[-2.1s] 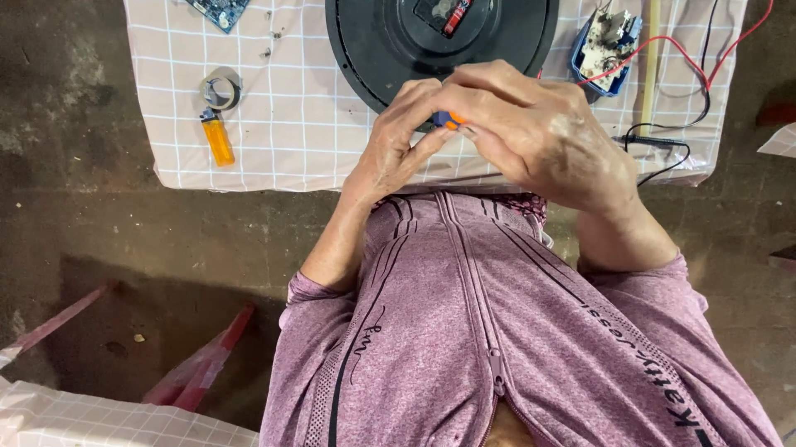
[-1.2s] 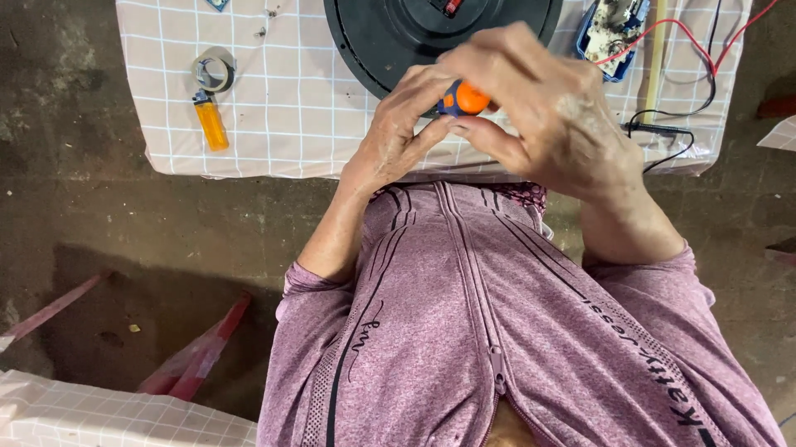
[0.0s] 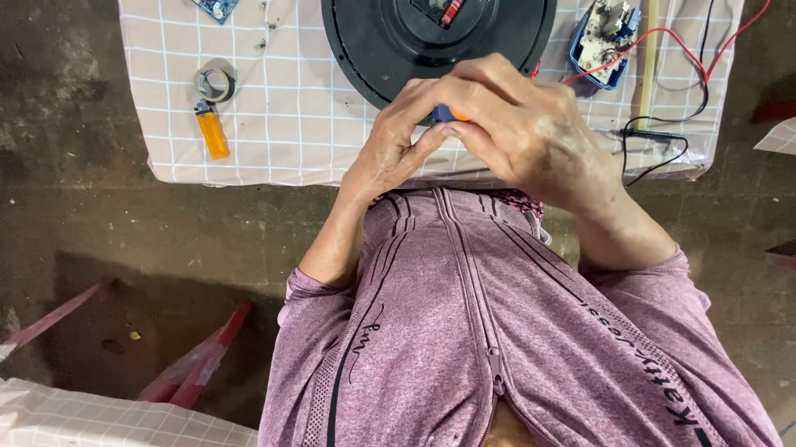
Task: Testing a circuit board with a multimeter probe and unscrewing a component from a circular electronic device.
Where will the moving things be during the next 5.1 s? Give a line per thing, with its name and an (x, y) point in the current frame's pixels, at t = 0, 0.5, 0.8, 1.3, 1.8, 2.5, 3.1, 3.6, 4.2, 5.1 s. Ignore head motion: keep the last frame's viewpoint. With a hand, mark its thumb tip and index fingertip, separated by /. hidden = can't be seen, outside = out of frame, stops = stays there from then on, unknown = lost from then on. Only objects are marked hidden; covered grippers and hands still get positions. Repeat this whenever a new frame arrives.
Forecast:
left hand: (450, 130)/(462, 89) (450, 131)/(460, 100) (446, 136)/(460, 95) (442, 138)/(458, 96) (448, 128)/(461, 95) (455, 129)/(464, 109) (449, 132)/(459, 114) (446, 137)/(451, 106) (444, 134)/(461, 92) (449, 133)/(460, 94)
right hand: (453, 110)/(436, 91) (466, 112)/(432, 98) (424, 131)/(451, 83) (422, 131)/(446, 91) (425, 121)/(461, 85) (487, 102)/(433, 96) (456, 118)/(433, 103) (428, 133)/(439, 107) (421, 118)/(465, 98) (418, 125)/(457, 105)

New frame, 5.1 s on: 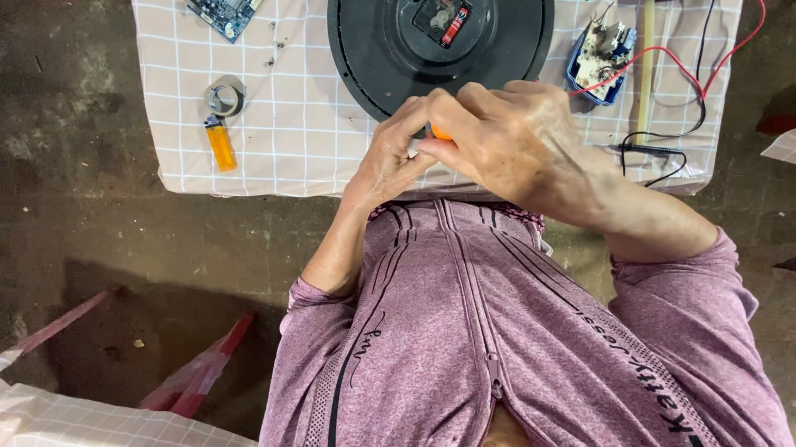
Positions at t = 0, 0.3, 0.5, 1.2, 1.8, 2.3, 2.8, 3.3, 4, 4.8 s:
left hand: (445, 147)/(456, 110) (442, 143)/(446, 133) (446, 140)/(452, 112) (441, 140)/(451, 97) (443, 143)/(454, 107) (441, 143)/(455, 119) (449, 146)/(459, 124) (448, 144)/(462, 117) (441, 145)/(458, 113) (443, 142)/(454, 118)
right hand: (415, 139)/(452, 121) (442, 134)/(421, 124) (416, 139)/(450, 113) (424, 132)/(446, 96) (416, 132)/(479, 128) (458, 118)/(437, 119) (471, 118)/(434, 123) (478, 105)/(440, 110) (422, 153)/(475, 129) (472, 114)/(419, 127)

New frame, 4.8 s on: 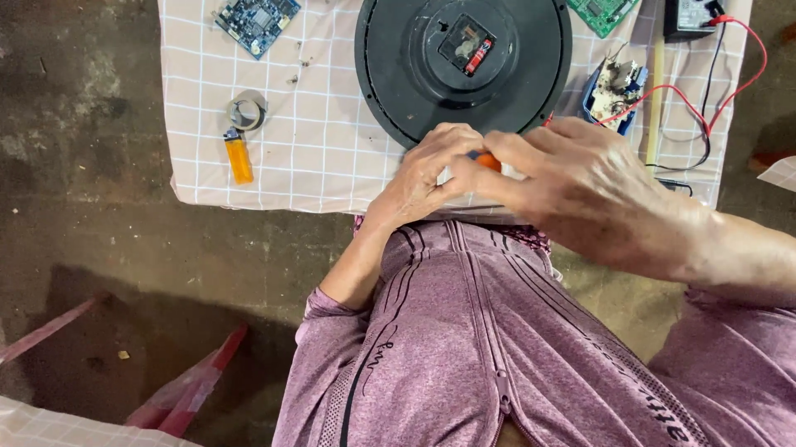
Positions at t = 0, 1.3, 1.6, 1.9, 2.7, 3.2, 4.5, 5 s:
left hand: (471, 171)/(483, 148) (290, 87)/(285, 76) (288, 74)/(289, 72) (284, 69)/(286, 61) (309, 93)/(311, 71) (307, 89)/(312, 73) (478, 172)/(481, 144) (350, 93)/(335, 69)
right hand: (511, 150)/(459, 159) (490, 167)/(504, 154) (488, 166)/(503, 153) (488, 166)/(505, 153) (489, 167)/(504, 153) (495, 170)/(509, 158) (484, 157)/(476, 154) (479, 158)/(500, 169)

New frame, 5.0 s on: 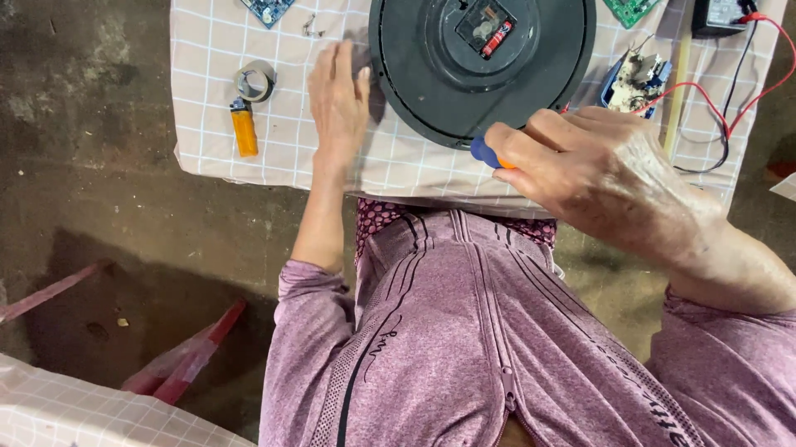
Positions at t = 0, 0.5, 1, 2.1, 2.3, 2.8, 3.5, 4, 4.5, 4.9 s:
blue and orange screwdriver: (489, 151) (498, 141) (498, 141) (497, 144) (488, 148) (500, 138) (489, 139) (489, 136) (495, 134) (488, 140)
left hand: (361, 68)/(347, 42) (407, 75)/(408, 50) (501, 147)/(495, 124) (497, 154)/(498, 128) (492, 152)/(497, 128) (500, 154)/(499, 125) (489, 152)/(498, 124) (491, 148)/(488, 135) (491, 149)/(500, 123) (491, 151)/(498, 131)
right hand: (491, 140)/(512, 152) (488, 150)/(524, 132) (537, 118)/(501, 118) (484, 160)/(523, 131) (517, 122)/(504, 136) (490, 160)/(530, 127) (531, 119)/(504, 124) (516, 111)/(501, 120) (490, 147)/(522, 122) (504, 123)/(497, 124)

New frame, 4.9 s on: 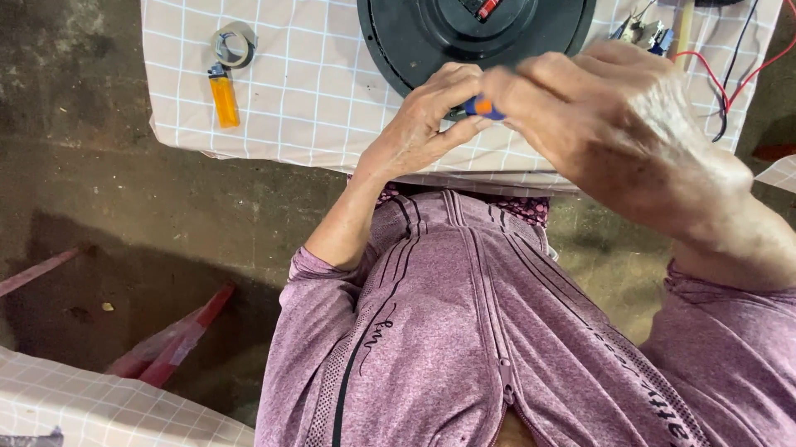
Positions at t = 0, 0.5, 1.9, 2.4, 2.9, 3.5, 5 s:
left hand: (489, 121)/(496, 99) (491, 119)/(493, 95) (488, 125)/(499, 95) (494, 128)/(501, 95) (494, 127)/(503, 104) (494, 124)/(489, 114) (492, 122)/(503, 103)
right hand: (505, 86)/(497, 86) (491, 99)/(518, 79) (460, 123)/(535, 107) (470, 131)/(542, 112) (492, 137)/(499, 85) (505, 97)/(501, 102) (471, 133)/(530, 101)

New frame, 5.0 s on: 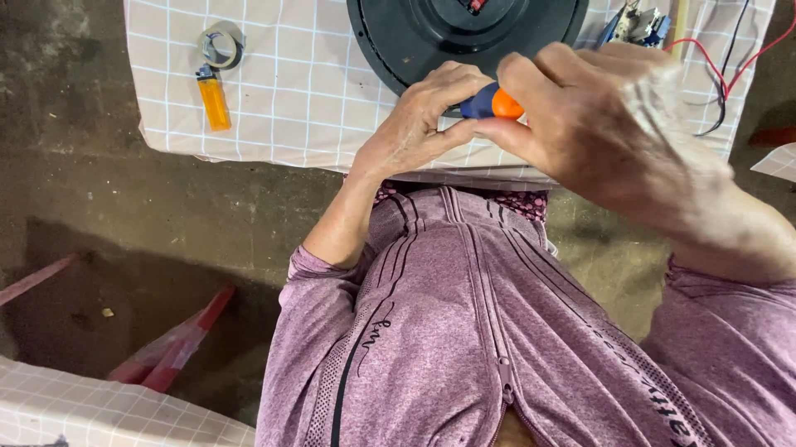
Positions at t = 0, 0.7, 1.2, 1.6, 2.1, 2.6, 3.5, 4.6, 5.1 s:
right hand: (465, 131)/(525, 96) (468, 118)/(503, 85) (467, 125)/(515, 90) (461, 131)/(514, 90) (533, 82)/(474, 93) (458, 117)/(510, 97) (449, 115)/(521, 105) (503, 126)/(503, 89) (481, 114)/(516, 78)

